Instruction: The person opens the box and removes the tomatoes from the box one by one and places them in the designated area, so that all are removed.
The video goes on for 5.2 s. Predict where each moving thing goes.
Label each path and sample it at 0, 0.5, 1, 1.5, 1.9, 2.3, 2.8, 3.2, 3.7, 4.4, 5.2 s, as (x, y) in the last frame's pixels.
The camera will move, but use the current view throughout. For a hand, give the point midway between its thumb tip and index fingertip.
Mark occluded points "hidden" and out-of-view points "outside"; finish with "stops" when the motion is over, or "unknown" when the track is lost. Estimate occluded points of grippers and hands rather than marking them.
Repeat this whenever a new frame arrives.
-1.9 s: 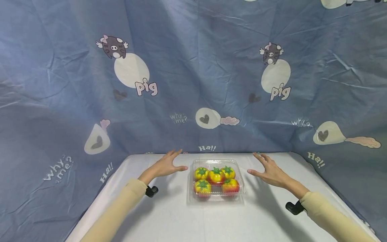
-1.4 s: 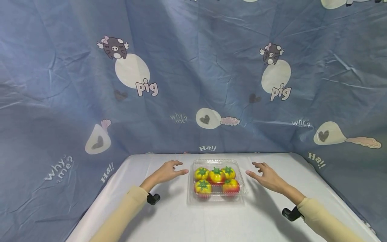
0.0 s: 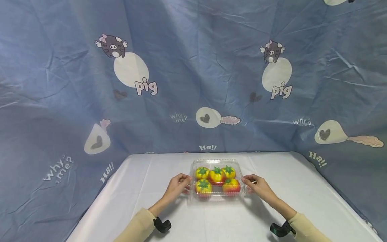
left hand: (187, 178) (188, 180) (188, 180) (189, 180) (188, 180) (188, 180) (189, 180) (186, 177) (185, 174) (184, 158) (184, 169)
right hand: (239, 179) (239, 180) (239, 182) (238, 182) (238, 184) (239, 184) (238, 179) (240, 182) (240, 173) (240, 160) (240, 166)

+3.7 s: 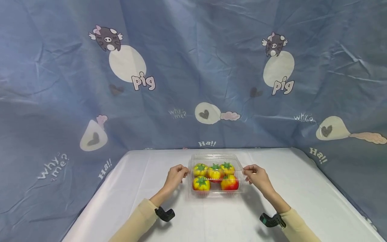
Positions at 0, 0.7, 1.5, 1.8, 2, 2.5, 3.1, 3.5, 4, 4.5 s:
left hand: (184, 171) (183, 156) (183, 166) (184, 170) (185, 173) stops
right hand: (240, 170) (240, 158) (239, 164) (239, 166) (239, 167) (240, 168) (244, 165) (242, 161) (239, 159) (228, 163)

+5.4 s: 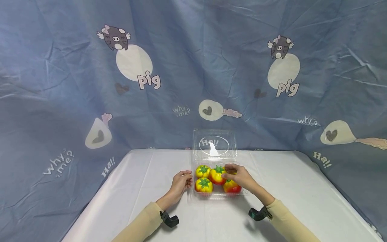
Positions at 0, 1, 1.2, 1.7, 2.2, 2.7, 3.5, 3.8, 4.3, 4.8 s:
yellow-red toy tomato: (218, 175) (219, 176) (219, 175) (220, 175) (222, 173) (226, 172) (230, 170) (235, 169) (241, 166) (251, 164)
right hand: (219, 171) (216, 175) (217, 175) (217, 174) (220, 170) (224, 170) (229, 169) (234, 167) (240, 165) (250, 162)

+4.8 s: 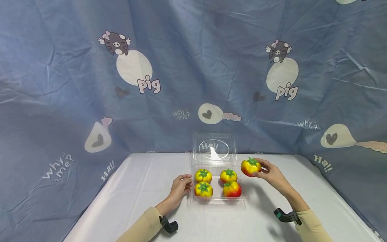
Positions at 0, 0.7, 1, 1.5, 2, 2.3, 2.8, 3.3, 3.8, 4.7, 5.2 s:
yellow-red toy tomato: (251, 167) (258, 166) (260, 165) (260, 166) (257, 169) (257, 170) stops
right hand: (249, 166) (256, 165) (258, 163) (258, 165) (256, 168) (255, 169) unknown

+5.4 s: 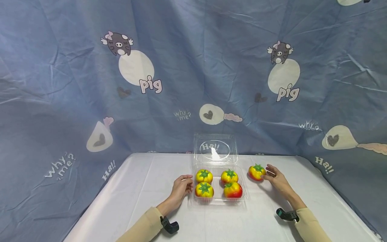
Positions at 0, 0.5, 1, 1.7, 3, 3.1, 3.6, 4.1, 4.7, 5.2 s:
right hand: (260, 171) (260, 170) (260, 170) (262, 169) (255, 167) (253, 168) (243, 173) (238, 175) (236, 180) (233, 182)

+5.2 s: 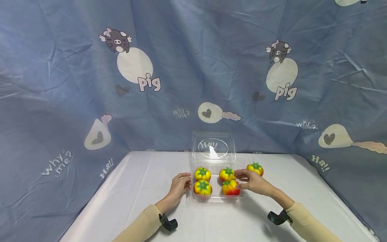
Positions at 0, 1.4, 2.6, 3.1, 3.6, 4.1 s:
right hand: (231, 180) (225, 186) (224, 187) (224, 186) stops

